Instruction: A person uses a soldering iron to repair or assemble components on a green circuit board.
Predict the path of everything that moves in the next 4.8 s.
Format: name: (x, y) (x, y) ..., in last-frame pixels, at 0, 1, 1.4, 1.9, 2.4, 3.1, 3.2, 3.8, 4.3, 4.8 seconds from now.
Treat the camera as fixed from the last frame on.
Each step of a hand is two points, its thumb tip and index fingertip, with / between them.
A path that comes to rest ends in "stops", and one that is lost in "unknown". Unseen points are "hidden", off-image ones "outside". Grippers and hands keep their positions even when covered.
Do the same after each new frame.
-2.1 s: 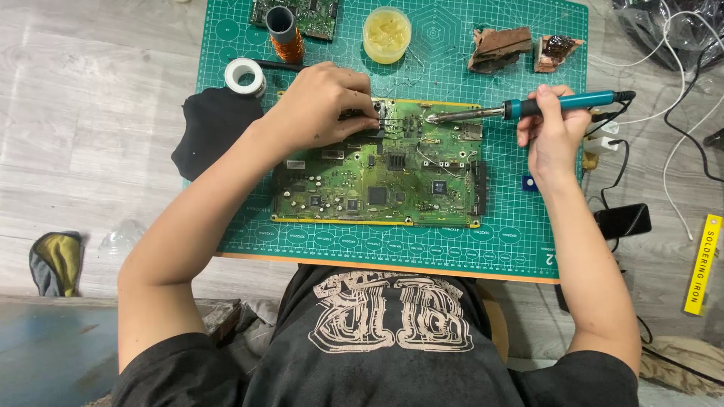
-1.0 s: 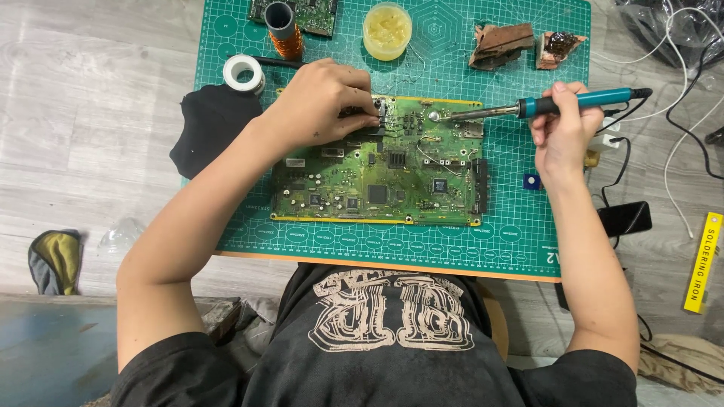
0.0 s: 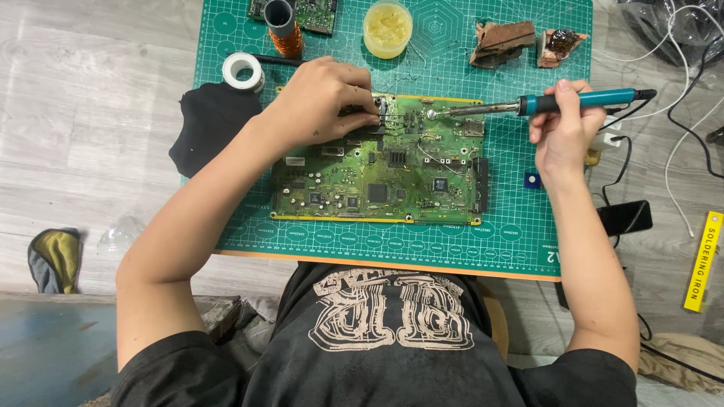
teal-handled soldering iron: (543, 104) (540, 102) (531, 107) (537, 102) (537, 103) (528, 106) (530, 106) (544, 102) stops
right hand: (561, 81)/(555, 98) (557, 80)/(551, 97) (545, 86)/(541, 101) (555, 82)/(547, 96) (555, 82)/(548, 97) (543, 84)/(535, 98) (544, 87)/(540, 100) (561, 83)/(555, 97) (561, 84)/(555, 99) (565, 85)/(560, 100)

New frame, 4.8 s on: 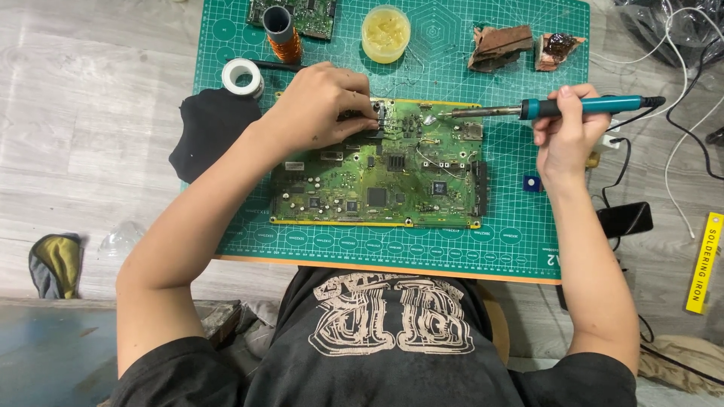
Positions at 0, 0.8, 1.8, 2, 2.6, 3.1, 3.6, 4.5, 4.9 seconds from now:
teal-handled soldering iron: (545, 109) (535, 115) (526, 119) (535, 117) (533, 119) (538, 117) (535, 118) (542, 113) (544, 114)
right hand: (562, 89)/(558, 103) (550, 95)/(546, 106) (540, 100)/(539, 110) (550, 98)/(548, 109) (550, 100)/(549, 109) (555, 98)/(552, 110) (551, 100)/(548, 108) (559, 94)/(558, 105) (562, 95)/(558, 106)

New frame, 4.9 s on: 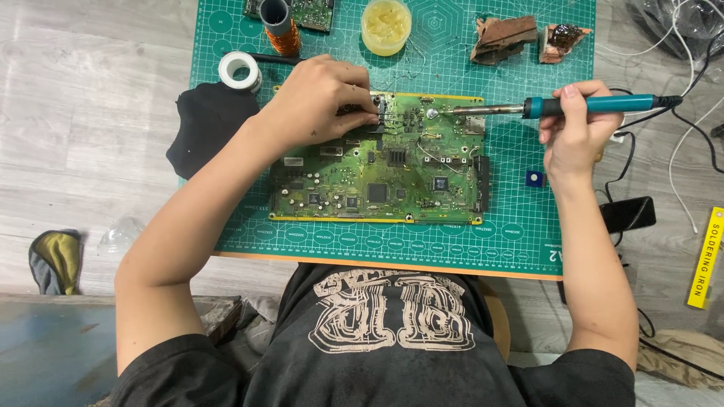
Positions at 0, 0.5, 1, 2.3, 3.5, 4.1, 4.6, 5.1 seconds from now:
teal-handled soldering iron: (549, 107) (544, 110) (545, 110) (550, 106) (533, 112) stops
right hand: (567, 88)/(562, 99) (561, 91)/(558, 101) (562, 89)/(558, 102) (569, 88)/(564, 100) (549, 94)/(545, 102) stops

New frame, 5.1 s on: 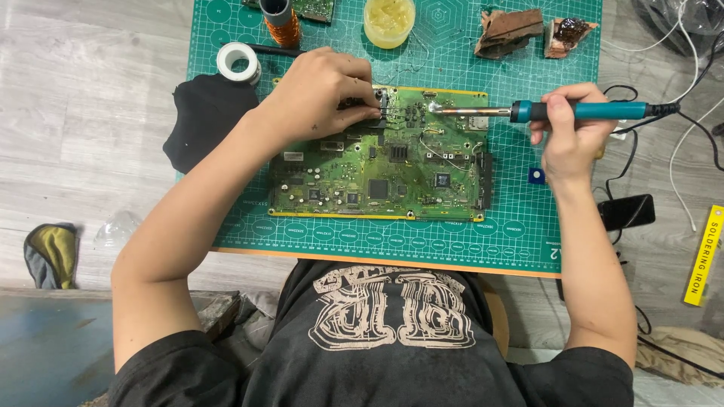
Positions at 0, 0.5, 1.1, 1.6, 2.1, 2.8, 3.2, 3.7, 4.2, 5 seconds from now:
teal-handled soldering iron: (537, 111) (542, 110) (546, 111) (551, 105) (551, 104) (541, 103) (541, 104) (552, 103) (551, 104) (545, 103)
right hand: (554, 94)/(549, 101) (560, 93)/(555, 102) (564, 94)/(558, 104) (570, 85)/(564, 99) (573, 86)/(566, 97) (559, 85)/(555, 94) (559, 86)/(553, 95) (572, 86)/(566, 97) (569, 85)/(564, 96) (564, 87)/(561, 95)

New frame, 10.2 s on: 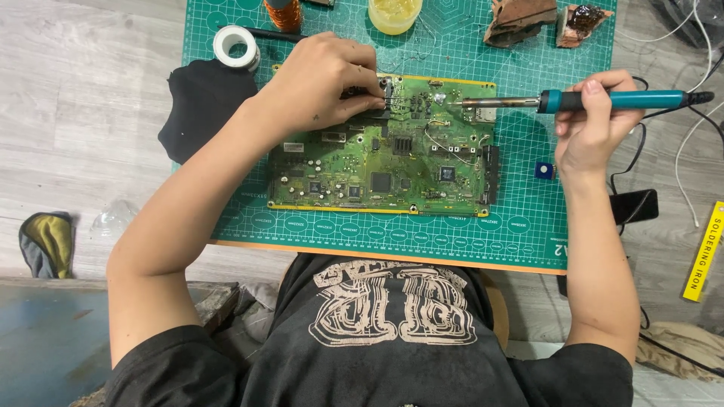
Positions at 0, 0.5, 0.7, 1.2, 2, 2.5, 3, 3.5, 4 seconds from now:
teal-handled soldering iron: (566, 101) (561, 100) (560, 102) (561, 100) (548, 102) stops
right hand: (590, 81)/(586, 93) (585, 81)/(580, 92) (585, 83)/(579, 93) (585, 81)/(580, 91) (569, 86)/(564, 95) stops

